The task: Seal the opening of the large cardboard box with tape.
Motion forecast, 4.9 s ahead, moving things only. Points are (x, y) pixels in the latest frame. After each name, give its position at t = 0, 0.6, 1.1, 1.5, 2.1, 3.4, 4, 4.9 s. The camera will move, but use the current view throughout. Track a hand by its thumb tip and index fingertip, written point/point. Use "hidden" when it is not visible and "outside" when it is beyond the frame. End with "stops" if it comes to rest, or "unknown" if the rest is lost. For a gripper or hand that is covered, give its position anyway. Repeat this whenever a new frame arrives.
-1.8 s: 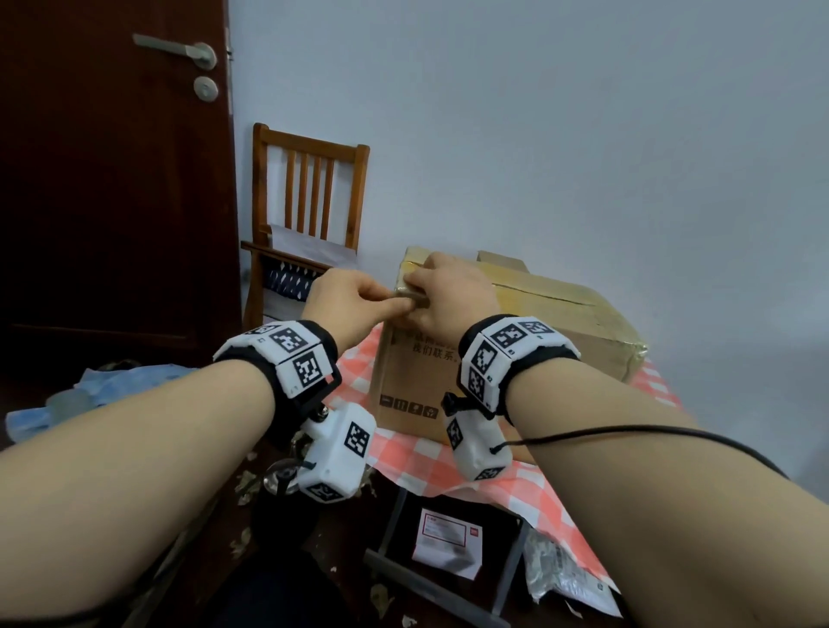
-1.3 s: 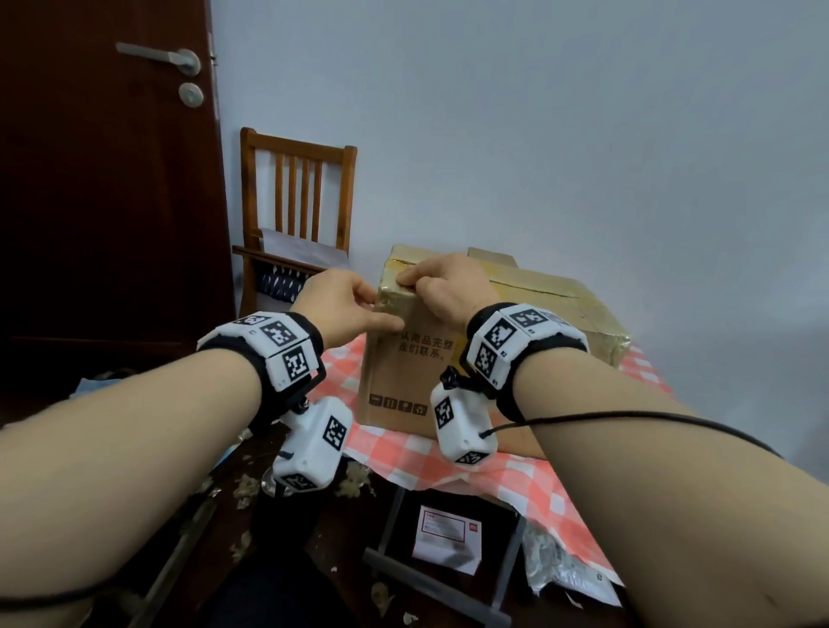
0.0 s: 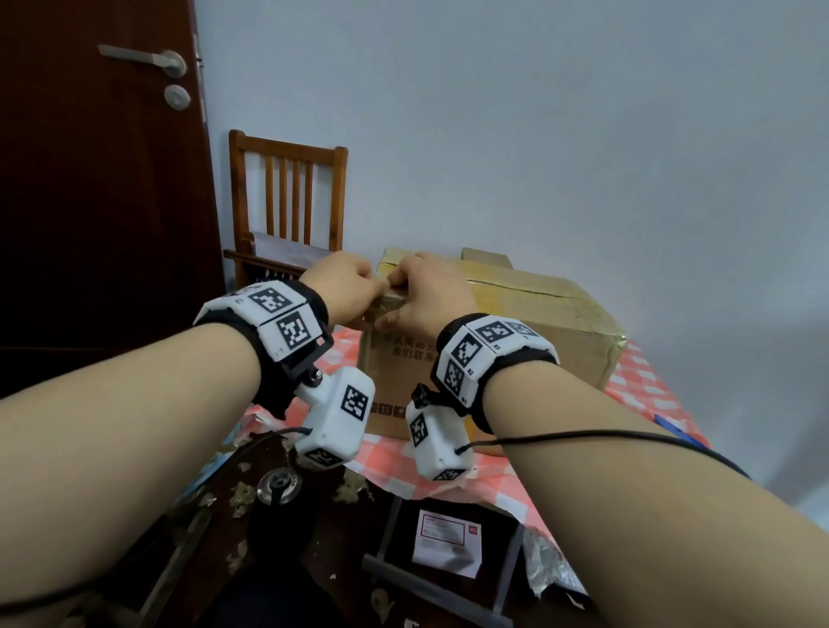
large cardboard box with yellow tape: (487, 347) (485, 348) (485, 343) (487, 346) (485, 347) (481, 358) (476, 353) (459, 321)
left hand: (384, 274)/(375, 294) (365, 293)/(362, 336) (342, 325)/(369, 324) (404, 270)/(374, 317) (377, 269)/(365, 302) (407, 295)/(406, 287) (390, 285)/(384, 307) (377, 277)/(359, 285)
right hand: (375, 321)/(390, 286) (376, 318)/(385, 285) (365, 315)/(384, 282) (379, 314)/(389, 286) (403, 295)/(411, 294) (467, 308)/(467, 306) (586, 309)/(587, 330) (546, 295)/(578, 326)

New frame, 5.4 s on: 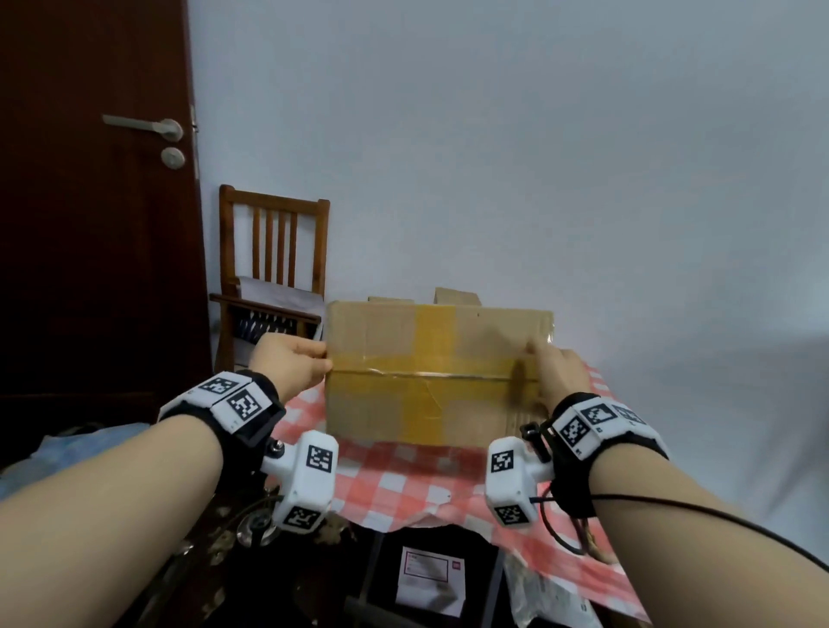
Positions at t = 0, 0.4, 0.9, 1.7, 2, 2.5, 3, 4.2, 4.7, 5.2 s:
large cardboard box with yellow tape: (435, 375) (434, 395) (432, 332) (417, 391) (421, 390) (418, 385) (414, 385) (414, 389) (423, 388) (427, 381)
left hand: (324, 369)/(333, 355) (335, 343)/(338, 355) (339, 353)/(337, 341) (329, 313)/(323, 328) (329, 313)/(326, 306) (475, 371)/(466, 332) (474, 371)/(466, 335) (468, 362)/(466, 336) (345, 321)/(329, 342) (360, 346)/(330, 349)
right hand: (532, 348)/(534, 354) (544, 361)/(549, 379) (548, 373)/(536, 363) (521, 363)/(525, 348) (527, 356)/(535, 350) (521, 340)/(537, 365) (525, 339)/(540, 368) (514, 392)/(523, 359) (524, 349)/(538, 358) (488, 362)/(511, 380)

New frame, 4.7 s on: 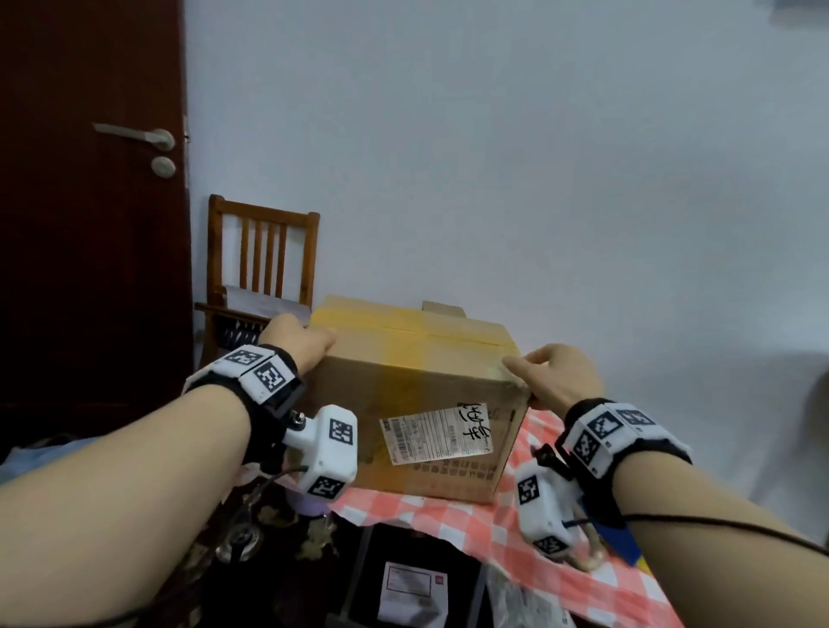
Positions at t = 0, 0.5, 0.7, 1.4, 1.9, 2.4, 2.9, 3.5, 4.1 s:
large cardboard box with yellow tape: (409, 399) (413, 392) (415, 395) (409, 381) (415, 395) (414, 411) (422, 405) (424, 400) (425, 396)
left hand: (335, 333)/(318, 352) (349, 358)/(319, 360) (326, 340)/(324, 383) (318, 360)/(315, 368) (322, 314)/(332, 344) (312, 320)/(323, 340) (336, 365)/(337, 342) (331, 333)/(310, 347) (333, 338)/(319, 354)
right hand: (506, 362)/(519, 370) (472, 374)/(493, 392) (482, 379)/(507, 387) (502, 399)/(505, 404) (526, 368)/(513, 378) (432, 366)/(431, 344) (344, 356)/(342, 354) (347, 363)/(346, 344) (316, 359)/(336, 336)

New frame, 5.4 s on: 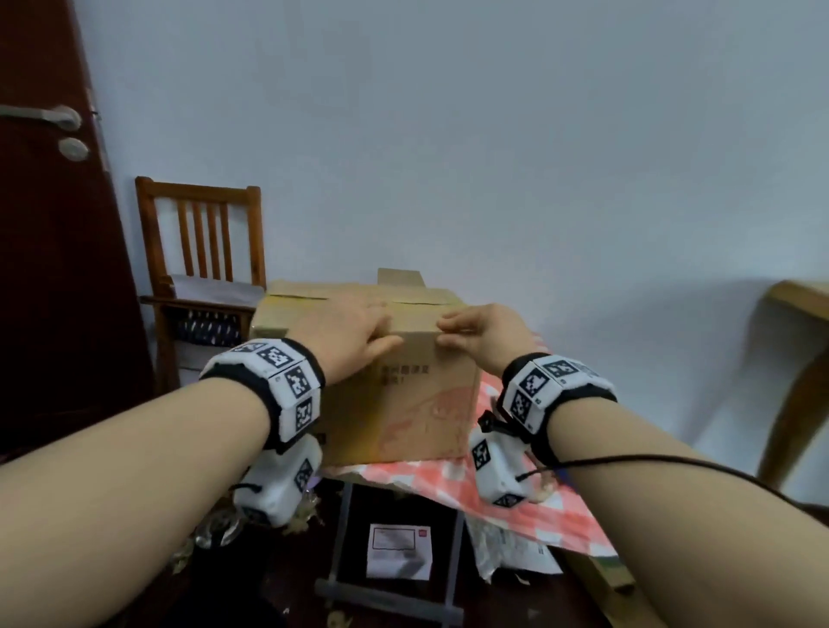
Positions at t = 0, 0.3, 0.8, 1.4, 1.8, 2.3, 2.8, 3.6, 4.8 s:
large cardboard box with yellow tape: (369, 373) (355, 366) (355, 365) (360, 361) (369, 372) (370, 369) (486, 277) (549, 281) (510, 300)
small cardboard box with white label: (400, 277) (400, 277) (400, 277) (400, 277) (400, 277) (400, 277) (400, 277) (400, 277) (397, 301)
left hand: (406, 334)/(382, 333) (461, 359)/(449, 328) (476, 352)/(469, 306) (472, 386)/(456, 309) (358, 366)/(333, 311) (328, 301)/(300, 311) (398, 222)/(409, 217) (495, 261)/(491, 236) (345, 309)/(347, 309)
right hand: (436, 342)/(439, 324) (469, 355)/(466, 322) (474, 354)/(471, 327) (465, 318)/(454, 301) (464, 317)/(457, 318) (465, 311)/(471, 304) (611, 258)/(604, 268) (621, 280)/(627, 288) (372, 291)/(408, 288)

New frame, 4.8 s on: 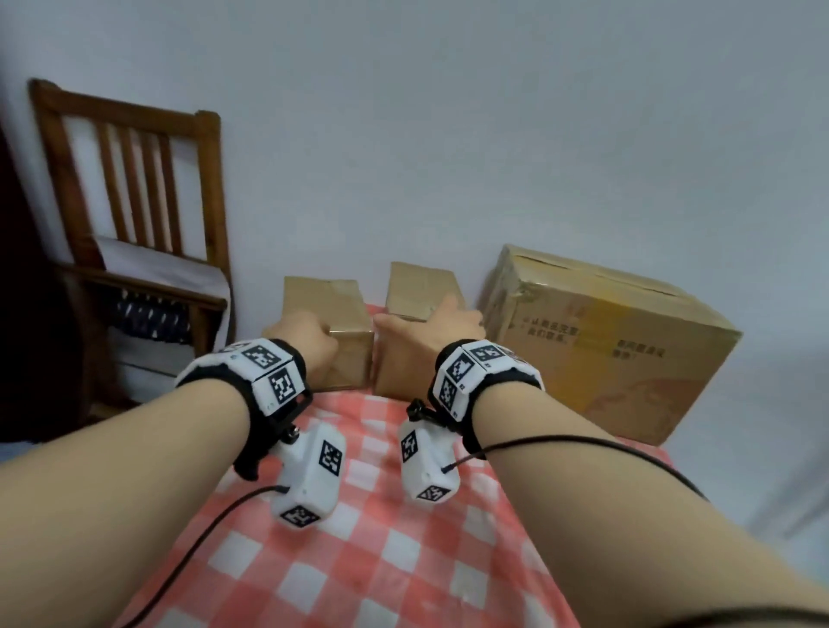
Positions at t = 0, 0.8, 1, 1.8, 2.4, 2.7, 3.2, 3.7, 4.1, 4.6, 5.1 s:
small cardboard box with white label: (417, 324) (406, 312) (388, 357) (416, 433) (430, 393) (414, 413) (434, 431) (453, 451) (456, 477) (435, 416) (441, 317)
small oblong brown cardboard box: (328, 330) (205, 413) (205, 413) (205, 413) (205, 413) (205, 413) (205, 413) (205, 413) (205, 413) (205, 413) (290, 346)
left hand: (329, 340)/(333, 334) (440, 331)/(344, 310) (444, 402)/(304, 361) (362, 357)/(364, 413) (400, 456)/(382, 442) (470, 531)/(342, 402) (422, 495)/(404, 458) (457, 612)/(357, 317) (477, 393)/(445, 370) (421, 397)/(412, 376) (280, 354)/(283, 366)
right hand: (378, 317)/(438, 309) (433, 424)/(519, 314) (435, 508)/(507, 363) (480, 419)/(475, 405) (490, 469)/(499, 460) (443, 479)/(429, 500) (458, 570)/(465, 514) (465, 519)/(531, 305) (492, 393)/(531, 356) (395, 561)/(513, 380) (406, 314)/(459, 307)

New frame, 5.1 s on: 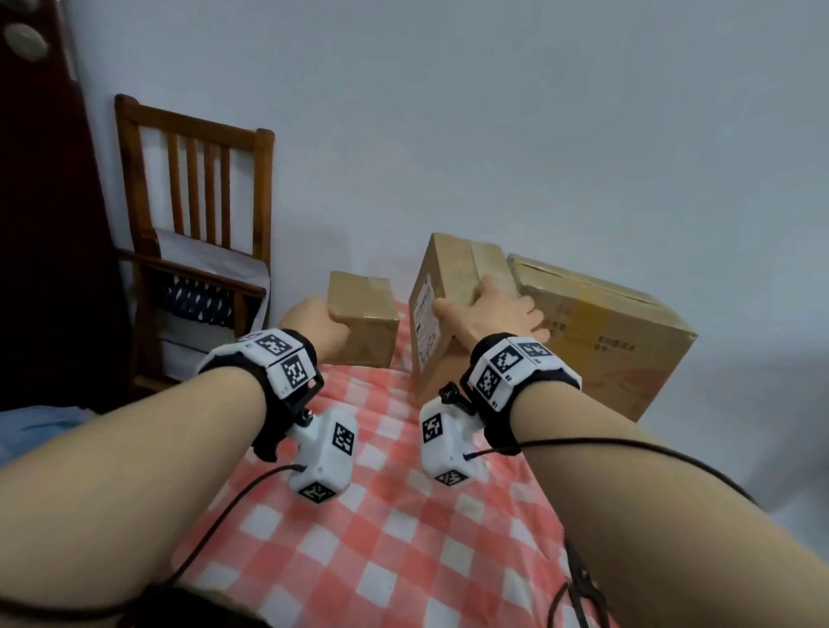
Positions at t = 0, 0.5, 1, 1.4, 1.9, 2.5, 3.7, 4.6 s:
small oblong brown cardboard box: (361, 319) (347, 310) (329, 299) (359, 361) (385, 460) (369, 459) (371, 473) (445, 434)
left hand: (339, 329)/(339, 339) (299, 330)/(301, 305) (298, 325)/(284, 308) (364, 364)/(287, 291) (406, 400)/(319, 354) (328, 350)/(297, 347) (360, 321)/(326, 339) (405, 441)/(339, 353)
right hand: (435, 304)/(474, 301) (314, 309)/(377, 296) (325, 318)/(380, 297) (410, 401)/(391, 351) (385, 438)/(431, 409) (437, 437)/(424, 409) (411, 450)/(425, 409) (453, 454)/(517, 380)

